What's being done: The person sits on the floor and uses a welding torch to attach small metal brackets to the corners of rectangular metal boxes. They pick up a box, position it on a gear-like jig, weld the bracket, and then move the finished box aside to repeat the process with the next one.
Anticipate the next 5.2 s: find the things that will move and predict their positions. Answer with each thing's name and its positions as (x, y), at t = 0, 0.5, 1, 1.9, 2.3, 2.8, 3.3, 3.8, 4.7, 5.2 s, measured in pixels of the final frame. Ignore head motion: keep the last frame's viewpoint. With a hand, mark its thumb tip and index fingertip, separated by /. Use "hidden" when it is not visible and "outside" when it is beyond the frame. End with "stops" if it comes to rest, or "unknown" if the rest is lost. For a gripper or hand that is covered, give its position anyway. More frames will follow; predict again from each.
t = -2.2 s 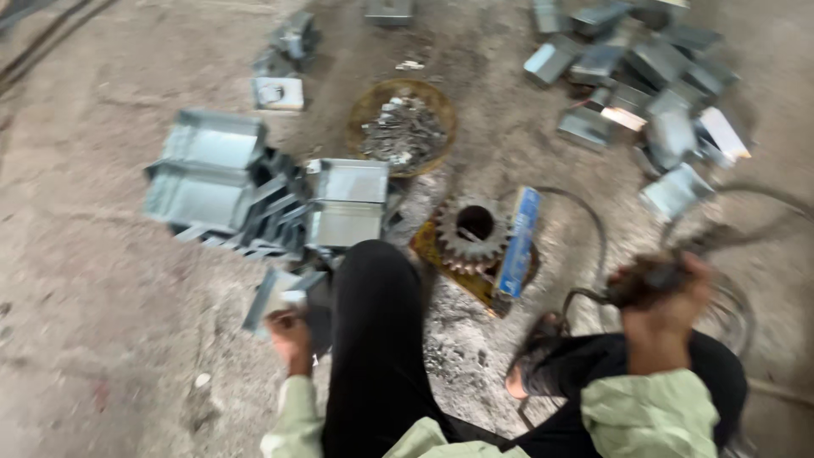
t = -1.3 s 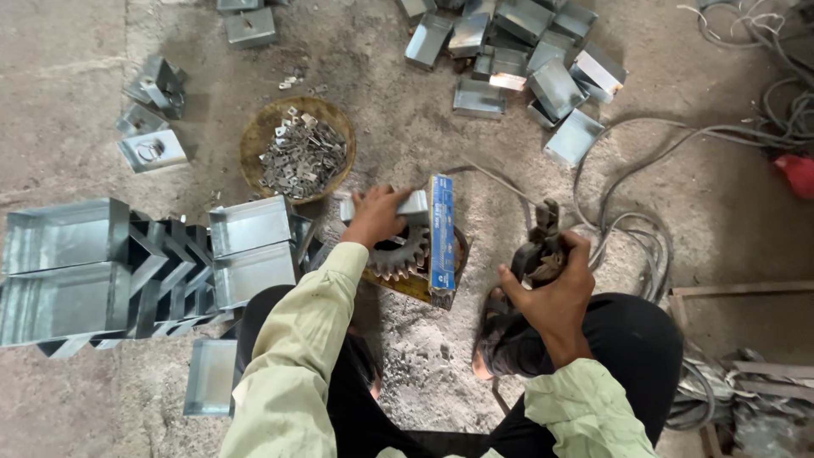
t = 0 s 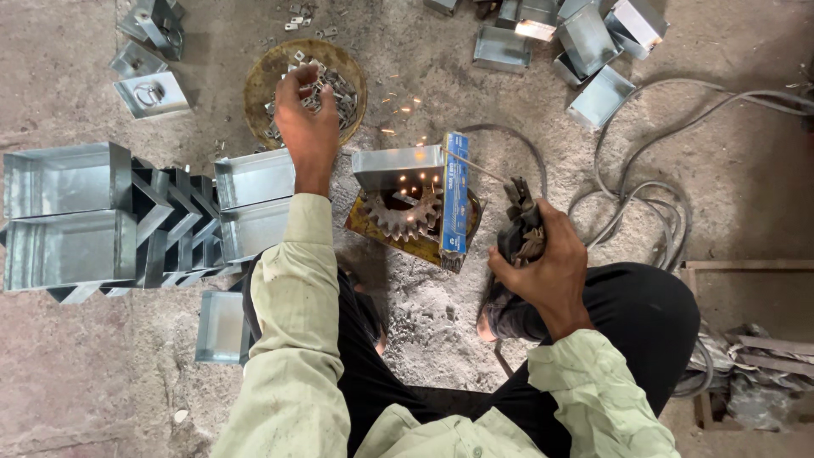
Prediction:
welding electrode holder with rod: (523, 232) (577, 213) (580, 206) (536, 227) (537, 227) (537, 226) (535, 223) (565, 217) (529, 232) (509, 224)
rectangular galvanized metal box: (398, 167) (415, 165) (411, 167) (406, 169) (406, 170) (406, 171) (407, 171) (401, 170) (381, 153) (384, 152)
left hand: (326, 89)/(314, 69) (402, 166)/(400, 143) (396, 158)/(393, 133) (382, 140)/(382, 116) (381, 141)/(381, 116) (381, 140)/(381, 115) (383, 143)/(382, 114) (366, 120)/(356, 93) (382, 153)/(382, 153) (379, 158)/(387, 156)
right hand: (495, 248)/(536, 199) (550, 218)/(586, 195) (540, 219)/(599, 190) (506, 247)/(550, 200) (506, 246)/(549, 200) (505, 246)/(548, 201) (507, 245)/(550, 201) (526, 235)/(583, 197) (501, 249)/(545, 201) (486, 245)/(525, 195)

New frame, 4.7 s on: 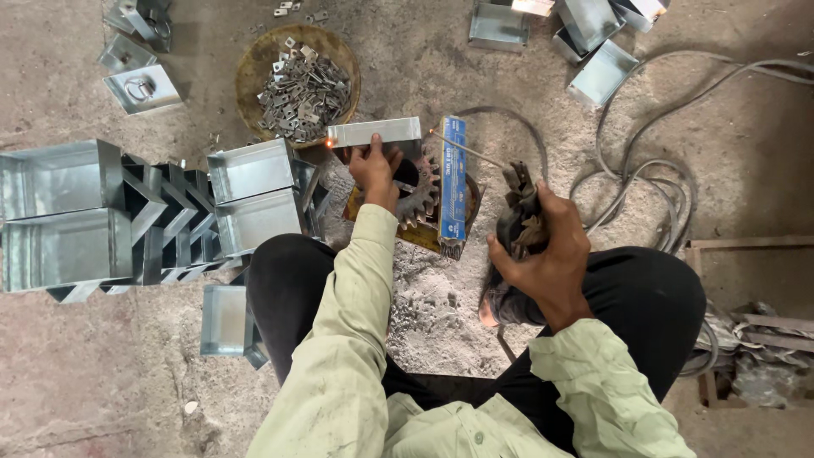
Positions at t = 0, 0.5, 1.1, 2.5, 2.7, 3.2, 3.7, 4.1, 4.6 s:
welding electrode holder with rod: (523, 216) (503, 208) (507, 208) (526, 201) (531, 197) (536, 200) (516, 207) stops
rectangular galvanized metal box: (375, 137) (379, 136) (381, 138) (379, 147) (387, 163) (390, 159) (401, 158) (395, 158) (395, 153)
left hand: (376, 137)/(376, 137) (374, 142)/(382, 140) (376, 141)/(383, 142) (375, 139)/(383, 146) (398, 172)/(396, 169) (394, 153)/(402, 139) (397, 154)/(396, 133) (372, 148)/(372, 129) (354, 142)/(358, 128)
right hand: (495, 234)/(539, 185) (480, 230)/(519, 178) (482, 229)/(520, 181) (492, 220)/(539, 176) (501, 217)/(550, 172) (502, 219)/(553, 174) (492, 229)/(534, 175) (490, 225)/(532, 171) (488, 227)/(528, 179)

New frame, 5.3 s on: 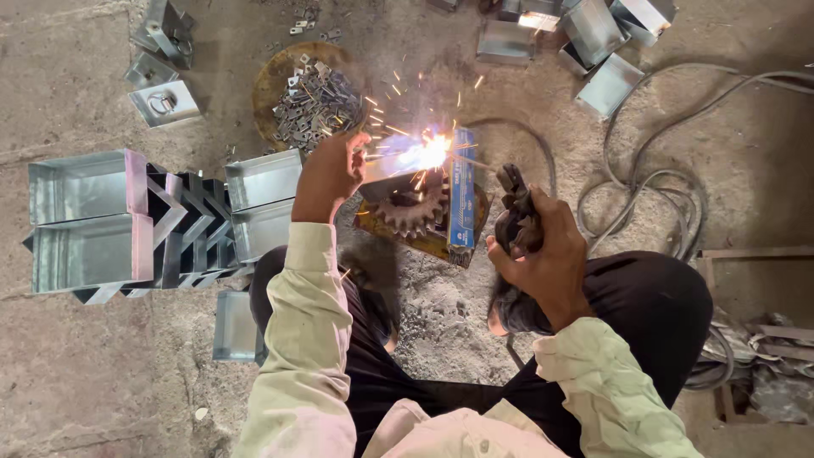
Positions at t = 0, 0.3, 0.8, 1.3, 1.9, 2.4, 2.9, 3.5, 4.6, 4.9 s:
welding electrode holder with rod: (519, 216) (519, 214) (540, 210) (528, 218) (522, 217) (553, 208) (553, 212) (528, 223) (519, 223) (536, 215)
left hand: (360, 154)/(366, 136) (359, 151)/(364, 133) (363, 133)/(352, 103) (359, 121)/(346, 88) (353, 122)/(342, 86) (322, 113)/(306, 84) (410, 183)/(404, 157) (389, 157)/(389, 157) (388, 163)/(396, 167) (375, 157)/(386, 160)
right hand: (495, 237)/(531, 186) (496, 236)/(533, 186) (507, 230)/(556, 186) (499, 237)/(542, 191) (498, 238)/(537, 190) (513, 230)/(569, 187) (518, 230)/(570, 188) (501, 242)/(546, 194) (498, 246)/(525, 207) (507, 243)/(548, 195)

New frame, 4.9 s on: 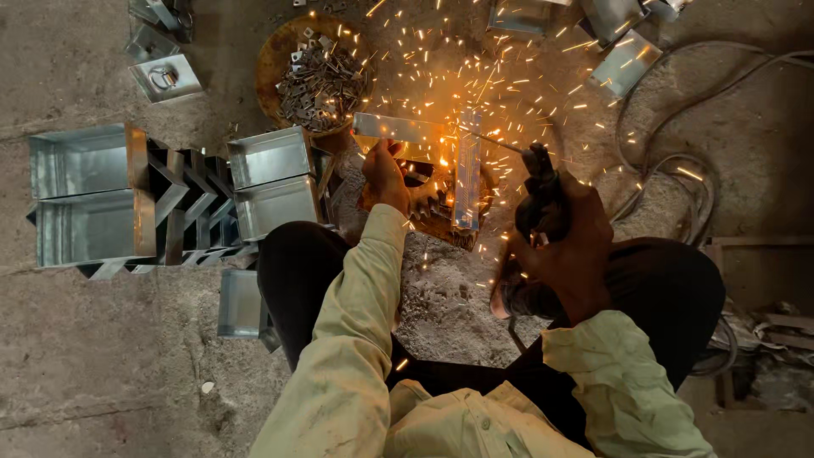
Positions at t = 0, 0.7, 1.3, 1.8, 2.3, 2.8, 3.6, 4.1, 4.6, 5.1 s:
welding electrode holder with rod: (543, 197) (532, 203) (567, 195) (587, 213) (569, 206) (553, 202) (545, 188) (547, 190) (534, 194) (531, 197)
rectangular galvanized metal box: (399, 135) (400, 129) (388, 144) outside outside outside outside outside hidden hidden
rectangular galvanized metal box: (240, 303) (240, 303) (240, 303) (240, 303) (248, 309) (255, 321) (332, 138) (410, 150) (402, 149) (402, 149)
left hand: (380, 137)/(392, 140) (360, 145)/(380, 142) (385, 141)/(388, 141) (405, 92)/(418, 60) (292, 311)/(291, 300) (293, 328)/(282, 315) (342, 166)/(323, 119) (410, 166)/(414, 129) (356, 89)/(343, 70) (341, 81)/(338, 74)
right hand: (512, 226)/(557, 177) (507, 227)/(547, 171) (531, 218)/(585, 171) (550, 237)/(603, 193) (539, 234)/(587, 197) (522, 226)/(565, 185) (506, 210)/(569, 163) (510, 211)/(569, 162) (506, 214)/(550, 165) (502, 215)/(547, 167)

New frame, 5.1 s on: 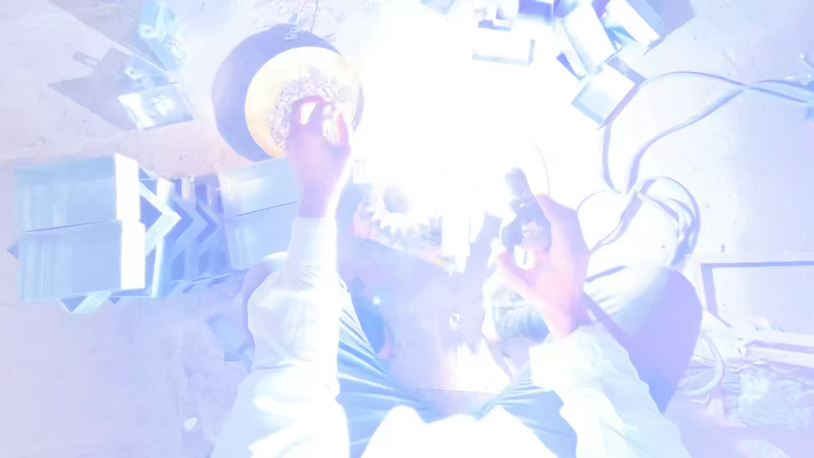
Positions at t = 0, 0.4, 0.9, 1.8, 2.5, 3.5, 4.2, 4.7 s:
welding electrode holder with rod: (525, 223) (524, 220) (523, 221) (550, 213) (522, 225) (522, 226) (513, 227) (513, 225)
rectangular galvanized metal box: (399, 176) (399, 176) (399, 176) (408, 176) (383, 158) (392, 158) stops
left hand: (341, 112)/(338, 107) (342, 112)/(340, 107) (343, 112)/(341, 109) (409, 179)/(411, 161) (383, 158)/(388, 163) (387, 160)/(398, 169) stops
right hand: (498, 240)/(539, 194) (498, 239)/(538, 194) (496, 239)/(537, 197) (515, 233)/(566, 191) (496, 247)/(538, 201) (494, 247)/(535, 201) (490, 247)/(527, 199) (488, 246)/(525, 201)

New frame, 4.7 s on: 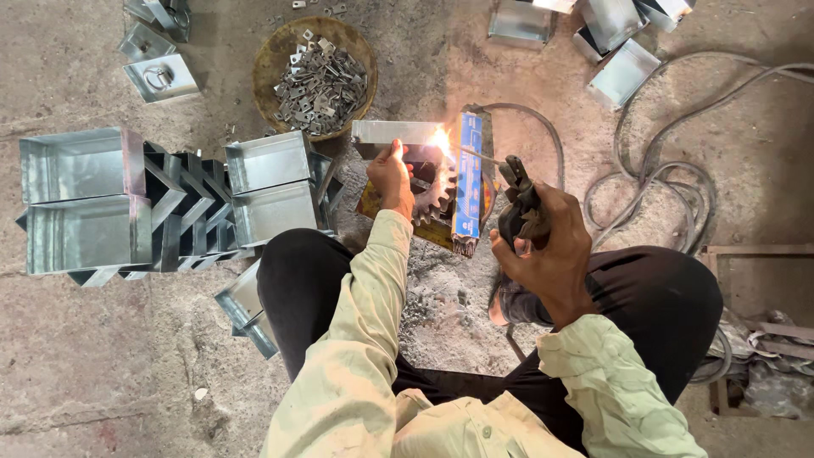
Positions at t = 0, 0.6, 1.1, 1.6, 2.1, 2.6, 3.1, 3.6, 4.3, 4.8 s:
welding electrode holder with rod: (523, 209) (547, 202) (551, 205) (554, 200) (538, 205) (529, 202) (529, 196) (525, 194) (544, 192) (549, 196)
rectangular galvanized metal box: (397, 139) (396, 138) (388, 147) (407, 147) (424, 155) (417, 157) (416, 155) (415, 152) (409, 152) (422, 153)
left hand: (396, 140)/(403, 143) (395, 142)/(402, 145) (392, 135)/(394, 137) (410, 141)/(417, 134) (420, 145)/(421, 125) (388, 141)/(388, 126) (373, 142)/(373, 107) (381, 132)/(382, 120) (338, 90)/(327, 66) (423, 166)/(417, 138)
right hand: (496, 229)/(537, 183) (510, 226)/(560, 179) (515, 223)/(569, 181) (520, 223)/(575, 180) (509, 226)/(556, 178) (502, 218)/(550, 167) (500, 215)/(546, 171) (500, 215)/(543, 169) (504, 214)/(557, 171) (514, 212)/(567, 170)

